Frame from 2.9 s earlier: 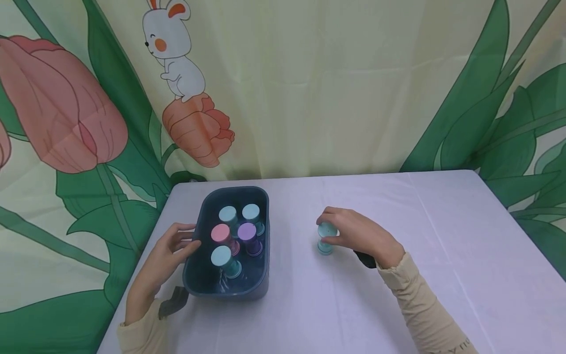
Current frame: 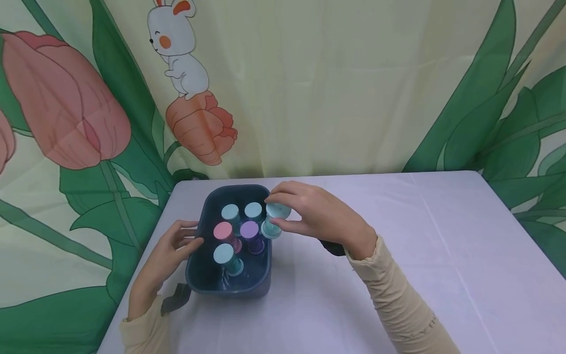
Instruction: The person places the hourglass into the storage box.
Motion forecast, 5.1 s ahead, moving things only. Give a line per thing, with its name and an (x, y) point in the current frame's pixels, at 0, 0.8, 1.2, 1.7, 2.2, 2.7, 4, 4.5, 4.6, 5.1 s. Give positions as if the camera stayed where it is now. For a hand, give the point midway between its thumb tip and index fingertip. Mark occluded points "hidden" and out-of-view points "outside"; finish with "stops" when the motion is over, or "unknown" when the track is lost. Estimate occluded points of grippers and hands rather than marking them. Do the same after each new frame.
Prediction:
teal hourglass: (274, 220) (257, 229) (255, 236) (251, 244) (249, 252) (247, 257) (248, 262) stops
right hand: (273, 215) (253, 224) (250, 231) (245, 240) (241, 250) (239, 256) (244, 264) (243, 261) (242, 258) (256, 243)

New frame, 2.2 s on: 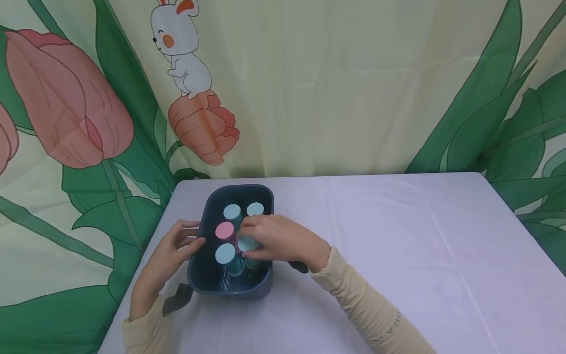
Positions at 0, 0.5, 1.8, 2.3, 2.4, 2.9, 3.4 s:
right hand: (243, 250) (241, 256) (246, 264) (245, 261) (244, 258) (258, 244) unknown

